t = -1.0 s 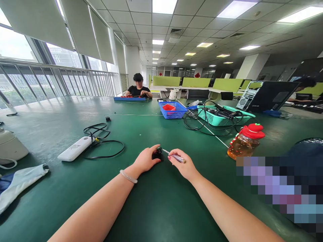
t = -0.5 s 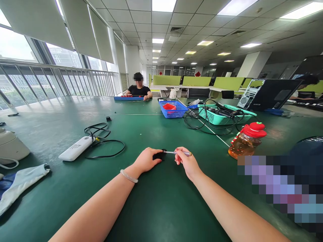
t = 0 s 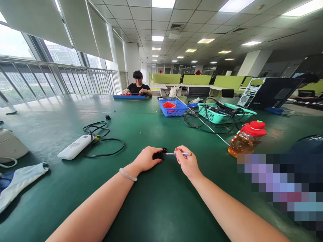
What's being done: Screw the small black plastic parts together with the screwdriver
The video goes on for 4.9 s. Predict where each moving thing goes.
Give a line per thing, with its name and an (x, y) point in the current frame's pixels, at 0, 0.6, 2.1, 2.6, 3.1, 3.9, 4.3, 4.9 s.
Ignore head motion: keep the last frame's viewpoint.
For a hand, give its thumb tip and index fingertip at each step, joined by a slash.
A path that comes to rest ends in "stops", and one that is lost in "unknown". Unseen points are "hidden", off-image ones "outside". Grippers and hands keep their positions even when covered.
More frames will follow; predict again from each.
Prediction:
small silver screwdriver: (179, 154) (177, 157) (176, 150) (175, 153) (172, 155) (193, 152) (191, 151) (186, 155)
left hand: (161, 161)/(164, 149) (160, 161)/(163, 149) (151, 151)/(153, 151) (161, 158)/(165, 150) (163, 158)/(162, 146) (163, 159)/(163, 153) stops
right hand: (175, 148)/(175, 155) (171, 154)/(173, 160) (172, 151)/(171, 151) (171, 152)/(170, 152) (169, 155)/(168, 158) (193, 141)/(191, 155) (186, 143)/(191, 157) (181, 145)/(187, 159)

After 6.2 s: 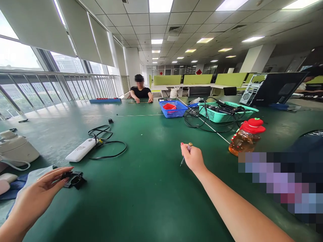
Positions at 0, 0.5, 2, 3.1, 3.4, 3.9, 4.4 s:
black plastic mount body: (84, 180) (77, 181) (81, 182) (84, 183) (85, 183) (85, 181) (85, 180)

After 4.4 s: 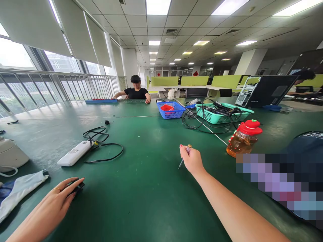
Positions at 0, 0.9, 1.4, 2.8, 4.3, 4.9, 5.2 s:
small silver screwdriver: (185, 155) (185, 156) (185, 156) (180, 160) (163, 173) (161, 175) (159, 177)
black plastic mount body: (78, 186) (76, 188) (79, 189) (158, 160) (155, 157) stops
left hand: (75, 190)/(84, 179) (76, 190)/(83, 173) (78, 192)/(85, 175) (157, 161)/(163, 158) (154, 159)/(157, 151) stops
right hand: (181, 145)/(185, 159) (181, 145)/(185, 158) (181, 146)/(186, 159) (172, 154)/(180, 166) (158, 175)/(159, 174) (160, 175)/(160, 179) (160, 181)/(159, 183)

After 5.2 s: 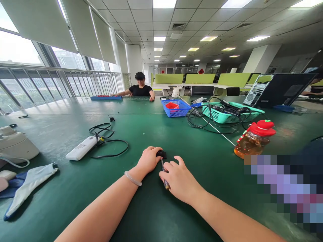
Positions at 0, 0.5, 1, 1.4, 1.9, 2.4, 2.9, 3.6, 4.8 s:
small silver screwdriver: (165, 175) (166, 172) (174, 160) (178, 155) (177, 158) (178, 160) (179, 158) (183, 152) (187, 153)
black plastic mount body: (161, 155) (161, 155) (160, 153) (161, 155) (161, 156) (160, 156) (161, 157) (162, 156) (100, 187)
left hand: (159, 156)/(162, 149) (160, 157)/(162, 149) (161, 157)/(162, 150) (162, 157)/(162, 150) (162, 159)/(163, 151) (162, 161)/(163, 151) (164, 162)/(165, 152) (155, 153)/(156, 153) (105, 187)/(108, 184)
right hand: (166, 178)/(165, 180) (164, 173)/(164, 176) (170, 159)/(168, 164) (174, 153)/(171, 156) (171, 155)/(169, 159) (173, 156)/(170, 164) (174, 154)/(171, 160) (180, 151)/(178, 152) (187, 147)/(186, 156)

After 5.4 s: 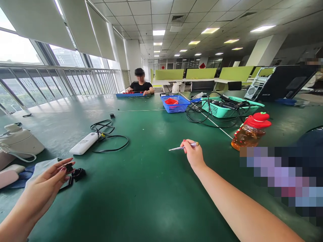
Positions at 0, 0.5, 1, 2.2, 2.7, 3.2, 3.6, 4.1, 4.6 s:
small silver screwdriver: (183, 147) (183, 147) (183, 148) (182, 148) (182, 148) (182, 148) (180, 149) (175, 145) (172, 156)
black plastic mount body: (67, 182) (71, 179) (78, 177) (77, 181) (84, 176) (85, 176) (110, 165) (159, 146) (159, 148)
left hand: (69, 163)/(72, 160) (75, 169)/(79, 166) (74, 175)/(84, 170) unknown
right hand: (183, 140)/(182, 149) (183, 141)/(182, 149) (182, 141)/(182, 150) (181, 141)/(181, 150) (181, 141)/(181, 150) (181, 141)/(181, 150) (178, 142)/(177, 151) (172, 148)/(170, 147) (167, 156)/(167, 161)

